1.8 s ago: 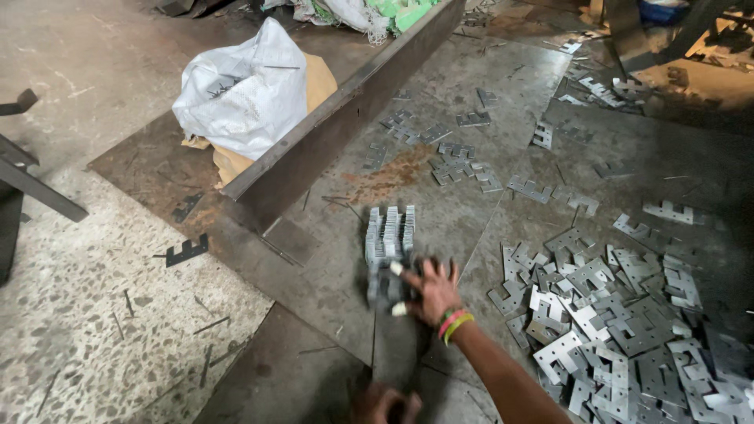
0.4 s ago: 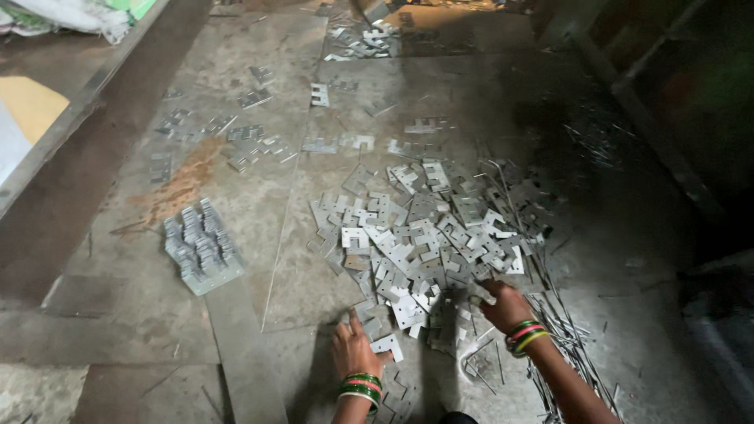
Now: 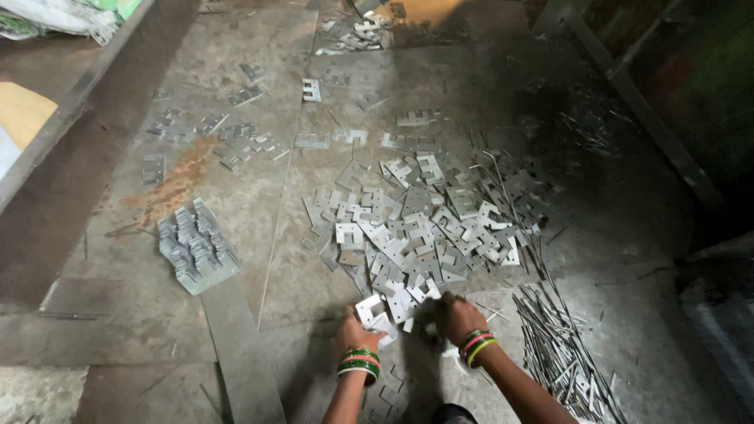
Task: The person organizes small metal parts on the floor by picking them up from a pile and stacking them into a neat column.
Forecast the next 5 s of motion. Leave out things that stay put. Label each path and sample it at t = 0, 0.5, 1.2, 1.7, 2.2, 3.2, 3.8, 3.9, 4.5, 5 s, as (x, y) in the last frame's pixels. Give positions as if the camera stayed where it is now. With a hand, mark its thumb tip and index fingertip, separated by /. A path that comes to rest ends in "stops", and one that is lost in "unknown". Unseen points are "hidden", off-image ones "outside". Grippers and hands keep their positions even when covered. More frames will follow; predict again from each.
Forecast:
bunch of E-shaped metal plates: (375, 319) (366, 355) (383, 366) (378, 365) (345, 380) (360, 386) (375, 374) (377, 378) (371, 391) (356, 399)
E-shaped metal plate: hidden hidden hidden hidden hidden hidden (420, 333) (420, 333) (416, 331) (398, 377)
left hand: (387, 335)/(363, 312) (370, 352)/(360, 334) (393, 364)/(378, 330) (383, 360)/(376, 345) (323, 348)/(348, 331) (355, 357)/(365, 346) (373, 356)/(383, 352) (375, 361)/(385, 355) (331, 360)/(376, 359) (317, 365)/(362, 369)
right hand: (433, 320)/(444, 305) (447, 338)/(449, 328) (444, 373)/(445, 357) (451, 372)/(447, 351) (439, 368)/(437, 350) (425, 323)/(435, 306) (455, 344)/(471, 333) (458, 344)/(476, 330) (419, 350)/(429, 323) (407, 384)/(399, 364)

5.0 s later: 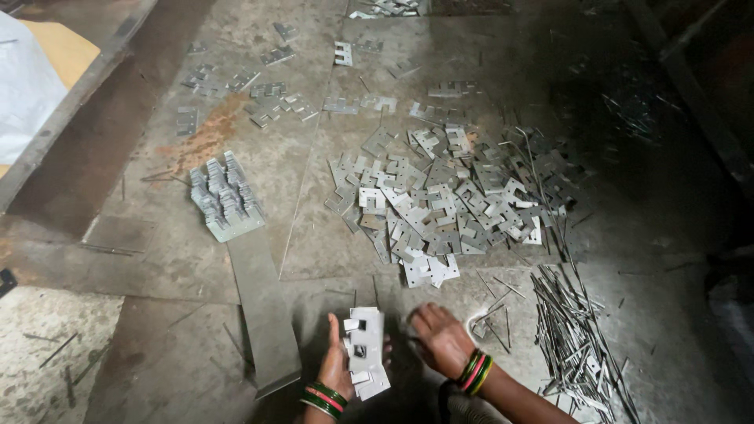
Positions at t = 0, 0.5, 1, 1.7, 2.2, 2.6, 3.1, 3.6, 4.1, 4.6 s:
bunch of E-shaped metal plates: (366, 352) (360, 350) (366, 329) (376, 317) (376, 318) (377, 317) (380, 320) (381, 326) (382, 327) (372, 326)
E-shaped metal plate: hidden hidden hidden (396, 257) (396, 257) (396, 257) (396, 257) (396, 257) (396, 257) (404, 270)
left hand: (332, 318)/(374, 326) (336, 321)/(366, 321) (356, 313)/(371, 312) (370, 293)/(383, 296) (363, 299)/(375, 303) (370, 302)/(378, 294) (375, 303)/(384, 299) (355, 296)/(391, 301) (351, 298)/(382, 299) (357, 302)/(378, 300)
right hand: (417, 343)/(412, 324) (421, 350)/(412, 333) (418, 228)/(422, 210) (447, 252)/(430, 233) (421, 252)/(406, 242) (439, 257)/(426, 252) (435, 291)/(427, 274) (461, 293)/(444, 276) (422, 302)/(413, 289) (432, 283)/(429, 273)

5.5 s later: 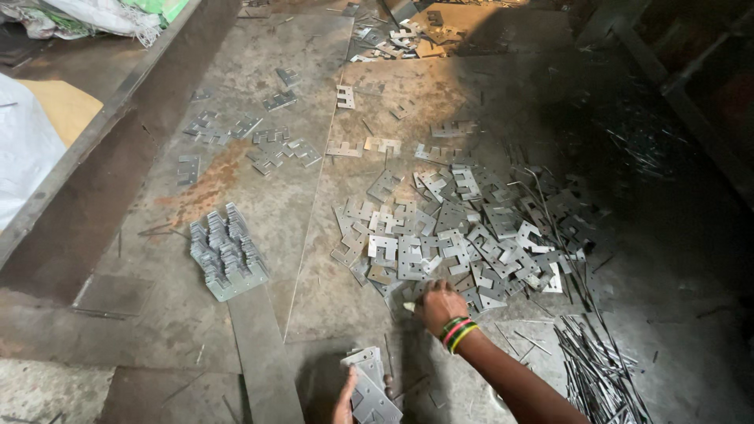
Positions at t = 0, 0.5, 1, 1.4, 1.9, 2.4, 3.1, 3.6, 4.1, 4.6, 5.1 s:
left hand: (346, 368)/(373, 365) (367, 377)/(370, 360) (324, 378)/(363, 353) (342, 366)/(364, 351) (339, 368)/(367, 359) (349, 374)/(363, 364) (345, 381)/(362, 363) (346, 376)/(348, 363) (353, 375)/(356, 363) (350, 378)/(353, 369) (346, 380)/(351, 374)
right hand: (418, 306)/(429, 291) (431, 337)/(430, 322) (406, 272)/(415, 263) (416, 286)/(420, 275) (401, 290)/(386, 268) (407, 293)/(386, 278) (408, 313)/(394, 297) (407, 321)/(400, 313) (412, 304)/(406, 293) (402, 314)/(378, 291) (400, 316)/(397, 304)

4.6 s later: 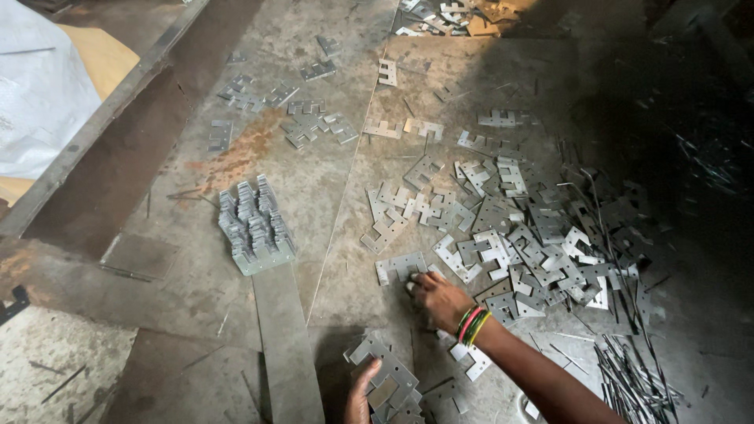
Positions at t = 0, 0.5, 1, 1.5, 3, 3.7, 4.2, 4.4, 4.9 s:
bunch of E-shaped metal plates: (386, 379) (388, 384) (387, 401) (392, 419) (419, 393) (452, 403) (476, 401) (466, 398) (469, 409)
E-shaped metal plate: (467, 356) (467, 356) (455, 336) (442, 351) hidden hidden hidden hidden hidden
left hand: (372, 366)/(373, 356) (368, 367)/(372, 361) (376, 376)/(380, 369) (367, 392)/(386, 387) (435, 382)/(425, 356) (442, 370)/(432, 362) (444, 353)/(442, 331) (437, 348)/(442, 327) (440, 368)/(452, 347)
right hand: (434, 310)/(412, 284) (435, 313)/(432, 300) (466, 350)/(475, 319) (444, 384)/(437, 355) (522, 417)/(555, 370) outside/(490, 384) outside/(501, 383) outside/(500, 377) outside/(504, 381)

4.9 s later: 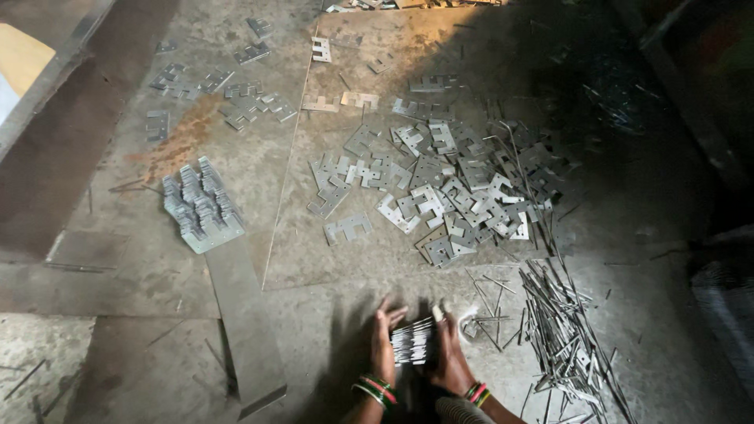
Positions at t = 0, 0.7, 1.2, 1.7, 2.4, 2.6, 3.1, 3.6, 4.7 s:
bunch of E-shaped metal plates: (413, 343) (422, 338) (426, 345) (413, 353) (417, 349) (417, 347) (422, 345) (424, 357) (261, 284)
left hand: (383, 310)/(396, 293) (385, 307)/(398, 290) (383, 311)/(401, 294) (367, 321)/(382, 303) (384, 322)/(394, 303) (408, 353)/(401, 312) (408, 362)/(406, 322) (393, 337)/(400, 322) (246, 283)/(242, 266)
right hand: (423, 364)/(441, 314) (425, 370)/(449, 323) (433, 359)/(459, 307) (440, 334)/(432, 323) (425, 376)/(436, 334) (427, 377)/(438, 338) (455, 360)/(458, 341) (439, 368)/(441, 329) (279, 298)/(261, 267)

